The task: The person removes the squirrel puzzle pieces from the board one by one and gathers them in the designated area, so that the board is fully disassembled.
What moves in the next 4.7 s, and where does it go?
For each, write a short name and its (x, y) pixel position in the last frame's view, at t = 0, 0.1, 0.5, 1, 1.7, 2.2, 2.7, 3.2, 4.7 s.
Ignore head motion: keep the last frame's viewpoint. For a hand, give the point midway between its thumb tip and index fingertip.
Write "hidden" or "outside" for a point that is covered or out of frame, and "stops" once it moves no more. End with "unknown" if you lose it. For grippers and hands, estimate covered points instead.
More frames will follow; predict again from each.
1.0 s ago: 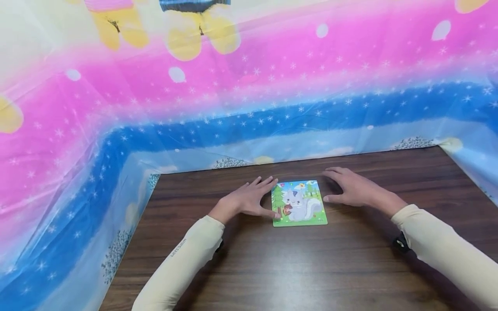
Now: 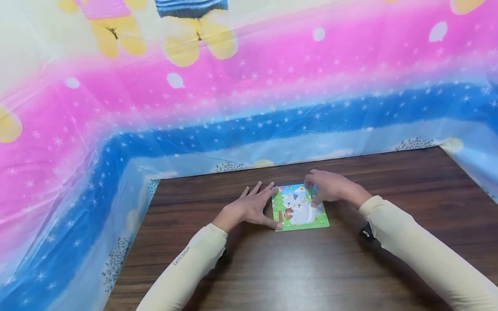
corner puzzle piece with green tree and yellow spot: (310, 193) (310, 193) (311, 192) (311, 191) (310, 191) (309, 190) (326, 184) (350, 185) (368, 185)
right hand: (300, 194) (299, 194) (300, 193) (300, 192) (301, 192) (300, 189) (318, 182) (341, 184) (303, 184)

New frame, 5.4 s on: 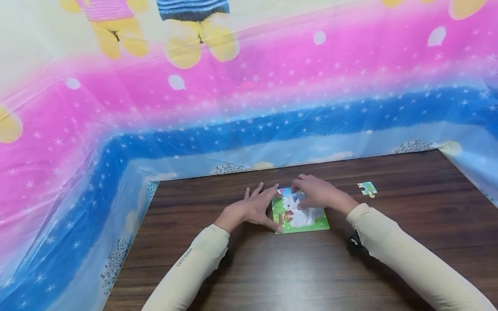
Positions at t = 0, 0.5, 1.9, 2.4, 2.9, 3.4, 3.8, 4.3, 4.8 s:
blue sky edge puzzle piece: (296, 196) (296, 195) (311, 188) (343, 189) (347, 191) stops
right hand: (287, 197) (287, 197) (305, 186) (335, 187) (339, 189) (316, 185) (286, 194) (275, 198) (276, 197)

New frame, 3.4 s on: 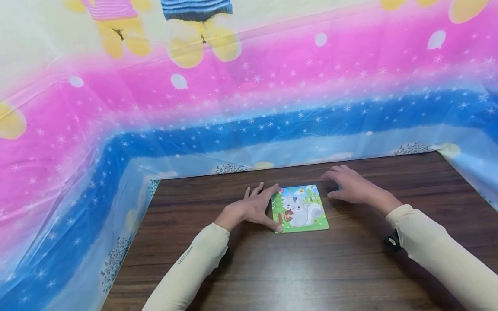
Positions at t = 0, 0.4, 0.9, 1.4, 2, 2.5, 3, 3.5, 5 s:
corner puzzle piece with treetop and sky: (283, 196) (283, 196) (283, 196) (282, 197) (281, 196) (285, 193) (318, 188) (327, 195) hidden
right hand: (316, 185) (286, 194) (275, 198) (276, 197) (277, 195) (281, 190) (311, 185) (320, 193) (302, 203)

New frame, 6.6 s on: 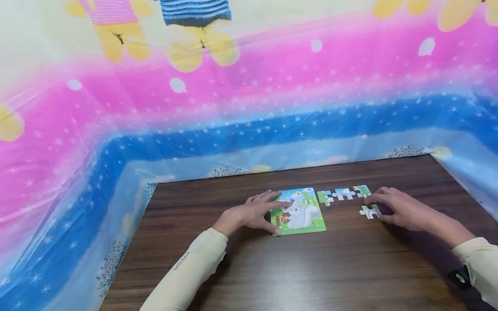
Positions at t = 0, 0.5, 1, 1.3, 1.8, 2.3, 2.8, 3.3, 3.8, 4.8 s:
white puzzle piece with squirrel face: (297, 210) (297, 210) (297, 210) (297, 210) (295, 209) (296, 206) (323, 205) (350, 211) stops
right hand: (359, 207) (315, 203) (287, 207) (287, 203) (288, 205) (287, 204) (315, 201) (340, 205) (339, 205) (275, 209)

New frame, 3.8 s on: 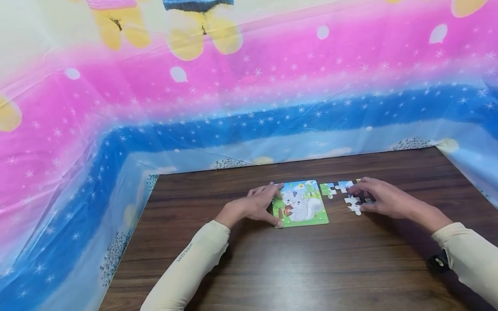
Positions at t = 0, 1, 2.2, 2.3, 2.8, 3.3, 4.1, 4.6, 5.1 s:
green and white edge puzzle piece: (285, 204) (285, 204) (284, 203) (284, 203) (285, 202) (285, 200) (333, 200) (334, 205) hidden
right hand: (342, 198) (278, 202) (279, 201) (279, 201) (282, 198) (283, 196) (328, 195) (329, 200) (309, 205)

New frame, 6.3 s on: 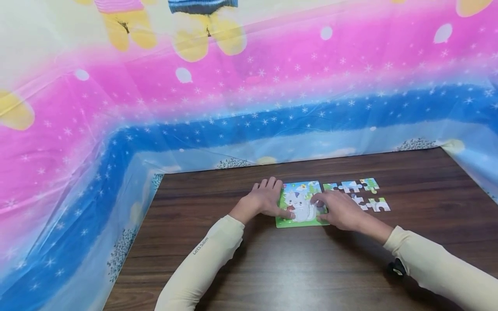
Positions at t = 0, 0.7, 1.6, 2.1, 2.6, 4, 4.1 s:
corner puzzle piece with white fur and grass: (318, 214) (316, 212) (332, 212) (382, 219) (390, 227) stops
right hand: (306, 208) (308, 209) (324, 207) (369, 214) (376, 220) (296, 212) (296, 212)

